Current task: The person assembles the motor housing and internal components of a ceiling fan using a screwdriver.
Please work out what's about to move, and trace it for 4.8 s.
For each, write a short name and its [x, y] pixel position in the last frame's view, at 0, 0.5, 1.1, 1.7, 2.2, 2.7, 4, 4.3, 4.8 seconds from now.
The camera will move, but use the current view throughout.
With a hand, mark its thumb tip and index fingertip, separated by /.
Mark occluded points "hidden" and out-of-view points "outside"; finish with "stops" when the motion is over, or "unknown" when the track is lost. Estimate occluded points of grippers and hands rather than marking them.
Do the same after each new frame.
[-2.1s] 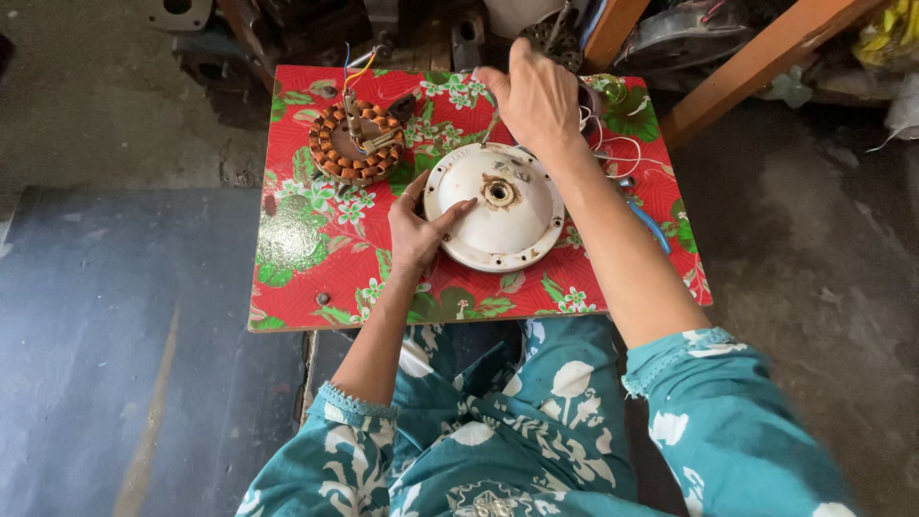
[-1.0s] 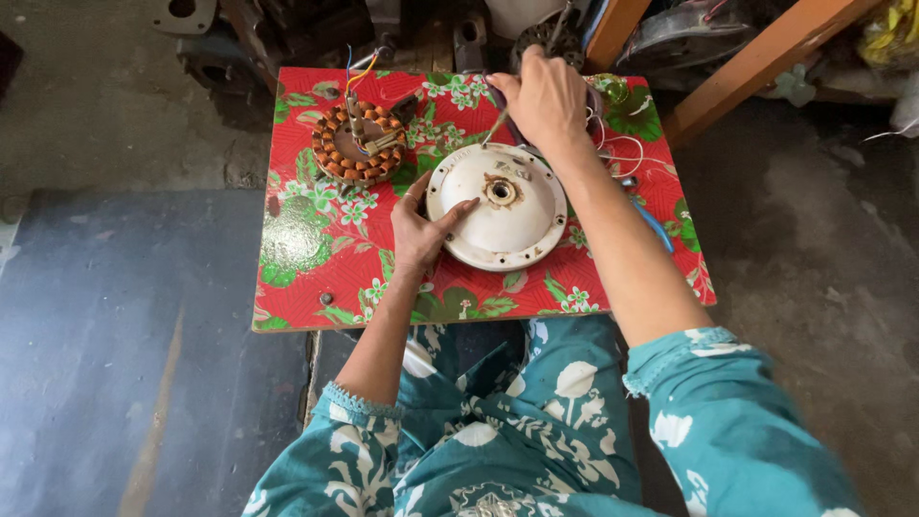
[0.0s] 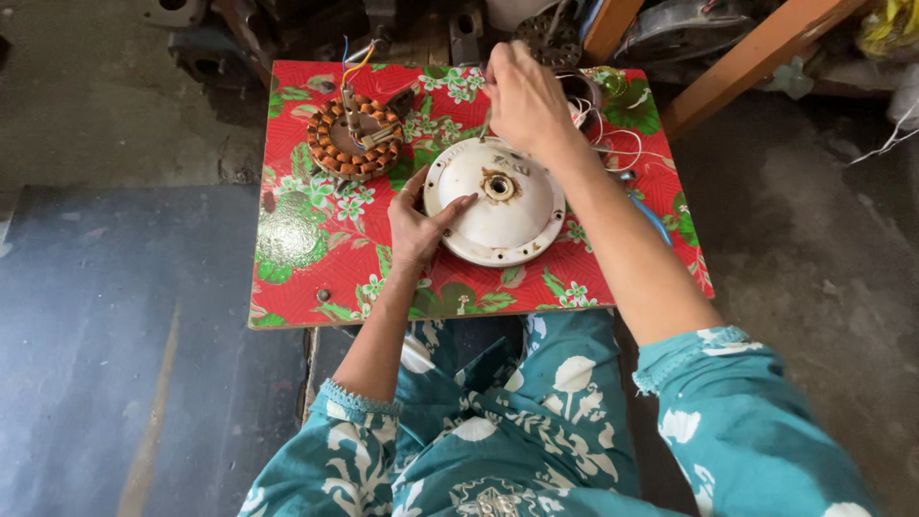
white round fan motor housing: [494, 203] [497, 203] [493, 202] [492, 204] [492, 202] [492, 202] [455, 189] stops
left hand: [468, 201]/[429, 169] [469, 201]/[430, 169] [466, 201]/[427, 171] [467, 205]/[427, 173] [465, 202]/[428, 171] [466, 199]/[428, 170] [414, 207]/[378, 172] [533, 195]/[473, 137] [524, 201]/[510, 173]
right hand: [489, 83]/[499, 75] [487, 93]/[501, 70] [490, 82]/[502, 73] [492, 98]/[494, 89] [494, 87]/[505, 85] [483, 89]/[492, 88] [567, 182]/[574, 176] [561, 183]/[570, 171] [543, 182]/[552, 169]

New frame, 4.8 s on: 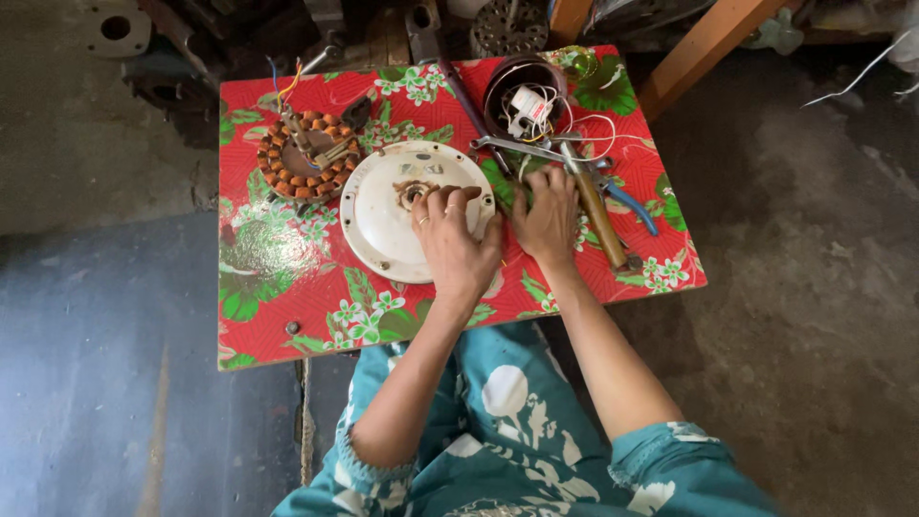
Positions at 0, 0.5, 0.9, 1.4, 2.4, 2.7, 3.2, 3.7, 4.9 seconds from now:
small metal screw: hidden hidden hidden hidden hidden hidden hidden [516, 183] [491, 198]
left hand: [493, 220]/[474, 192] [489, 183]/[467, 174] [471, 175]/[462, 170] [497, 167]/[489, 142] [634, 182]/[588, 69] [480, 177]/[439, 133] [444, 162]/[426, 142] [442, 162]/[427, 143] [453, 169]/[445, 163]
right hand: [517, 191]/[526, 175] [504, 187]/[528, 156] [536, 180]/[540, 169] [528, 188]/[533, 178] [526, 190]/[526, 182] [550, 181]/[548, 175] [533, 186]/[534, 183] [515, 193]/[518, 173] [495, 189]/[495, 178]

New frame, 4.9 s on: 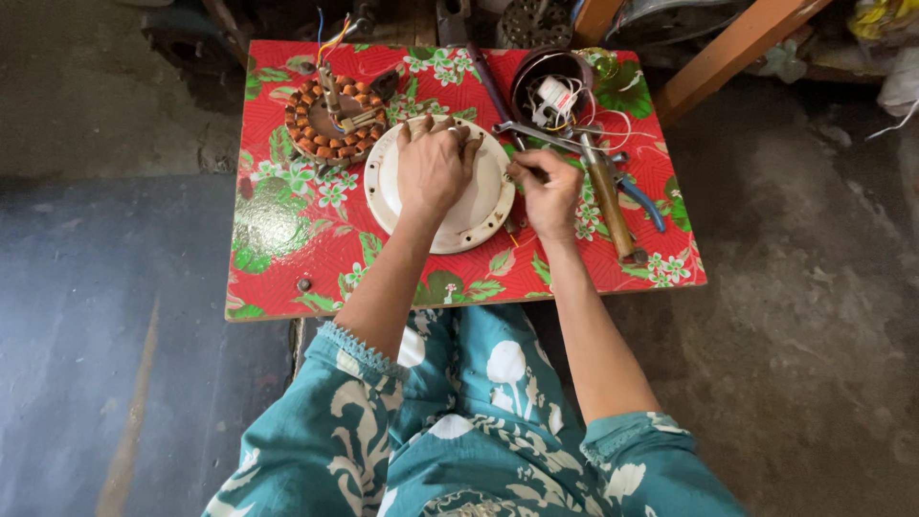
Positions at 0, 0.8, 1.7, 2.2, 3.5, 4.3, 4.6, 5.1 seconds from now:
small metal screw: [508, 175] [508, 174] [510, 175] [505, 174] [496, 153] stops
left hand: [477, 143]/[469, 137] [474, 138]/[467, 137] [475, 138]/[467, 134] [473, 139]/[465, 135] [469, 149]/[434, 138] stops
right hand: [513, 167]/[515, 156] [528, 172]/[525, 152] [513, 173]/[510, 156] [514, 176]/[511, 160] [523, 217]/[535, 184] [565, 96]/[557, 91] [554, 88]/[544, 82] [546, 90]/[533, 85]

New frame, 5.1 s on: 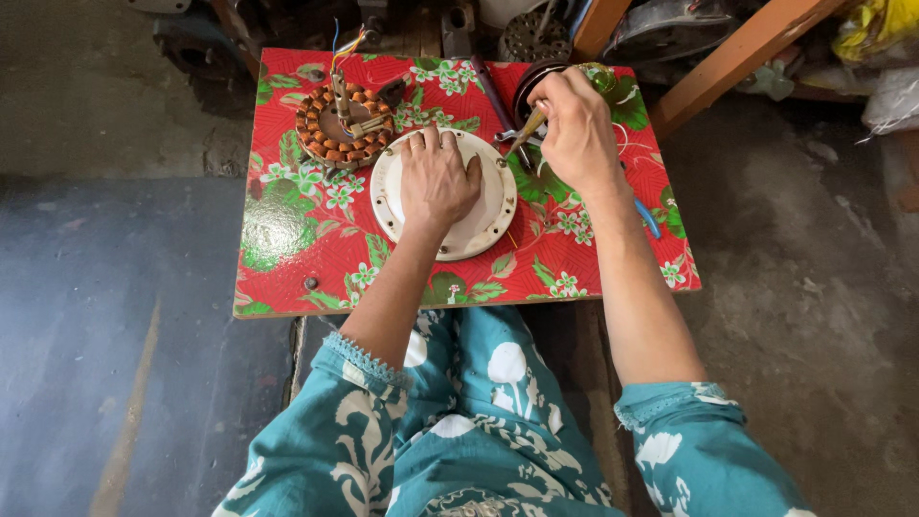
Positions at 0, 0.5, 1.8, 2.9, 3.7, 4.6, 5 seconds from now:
white round fan motor housing: [444, 194] [443, 193] [446, 205] [448, 216] stops
olive-handled screwdriver: [531, 125] [525, 122] [516, 120] hidden [518, 145] [517, 127] [517, 120]
small metal screw: [501, 162] [501, 164] [490, 157] hidden [507, 181] [495, 171] [496, 170]
left hand: [477, 158]/[444, 144] [477, 158]/[443, 142] [445, 193]/[375, 161] [443, 209]/[387, 185] [438, 202]/[412, 167] [435, 206]/[395, 176] [437, 209]/[398, 175]
right hand: [547, 102]/[535, 97] [528, 96]/[535, 84] [521, 59]/[501, 74] [534, 34]/[502, 81] [503, 81]/[493, 88] [558, 51]/[550, 46] [529, 49]/[505, 69]

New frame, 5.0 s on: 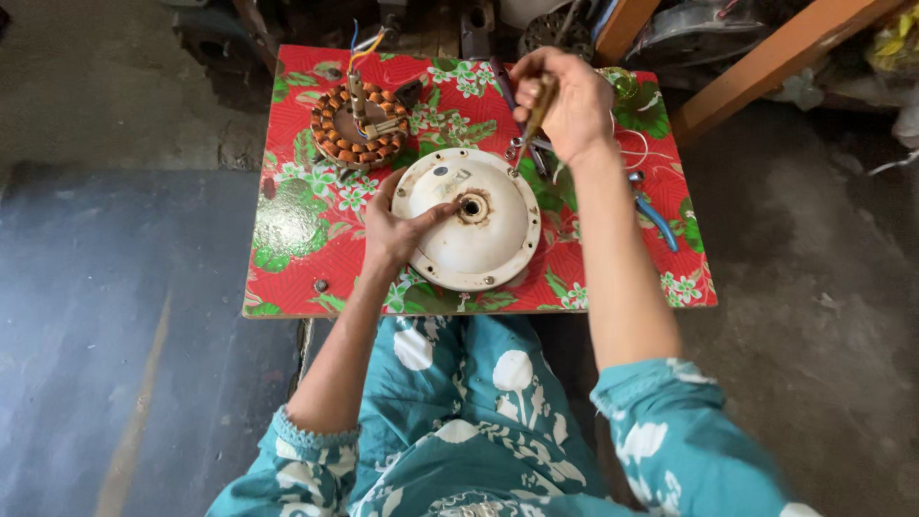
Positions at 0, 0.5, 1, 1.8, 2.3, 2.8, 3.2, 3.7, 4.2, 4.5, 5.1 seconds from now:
olive-handled screwdriver: [536, 122] [538, 138] [538, 150] [535, 142] [538, 139] [546, 137] [538, 137] stops
right hand: [551, 50]/[526, 71] [551, 84]/[543, 90] [593, 58]/[569, 86] [552, 102]/[520, 113] [579, 51]/[549, 93] [556, 84]/[552, 93] [537, 129]/[538, 105] [542, 119]/[555, 114] [537, 73]/[530, 107] [521, 89]/[498, 91] [583, 56]/[547, 94]

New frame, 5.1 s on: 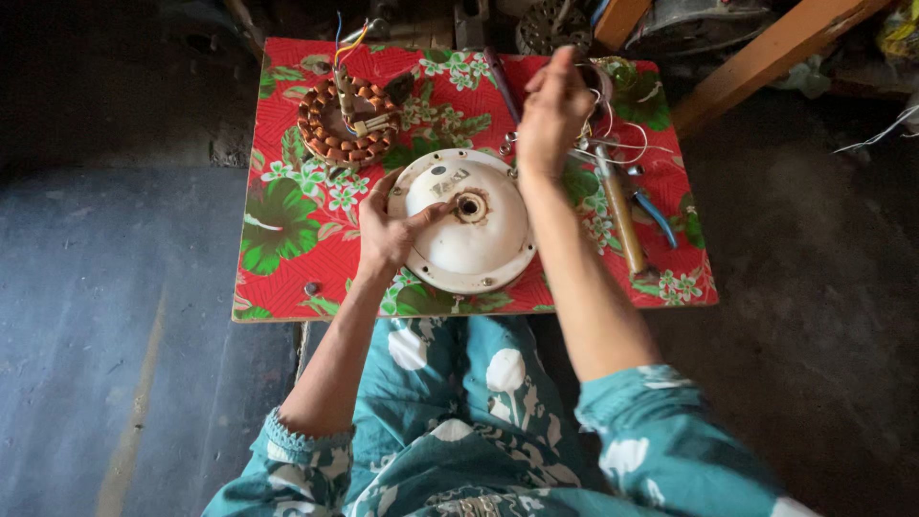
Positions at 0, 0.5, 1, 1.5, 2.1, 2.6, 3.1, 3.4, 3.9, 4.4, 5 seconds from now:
white round fan motor housing: [464, 221] [469, 225] [466, 226] [465, 231] [474, 222] [474, 206] stops
olive-handled screwdriver: [529, 135] [529, 134] [464, 121] [445, 127] [447, 111] [449, 97] [464, 101] [455, 111] [460, 104] [454, 102] [451, 108]
left hand: [445, 208]/[412, 173] [443, 217]/[396, 200] [435, 204]/[396, 198] [451, 209]/[421, 196] [445, 199]/[414, 182] [454, 182]/[407, 171] [453, 184]/[417, 171] [454, 183]/[410, 169] stops
right hand: [576, 54]/[539, 92] [560, 48]/[528, 83] [458, 53]/[446, 73] [428, 32]/[427, 81] [433, 32]/[443, 58] [427, 38]/[414, 35] [460, 13]/[452, 31] [472, 2]/[454, 23] [454, 16]/[456, 24] [451, 105]/[458, 77] [458, 104]/[468, 87]

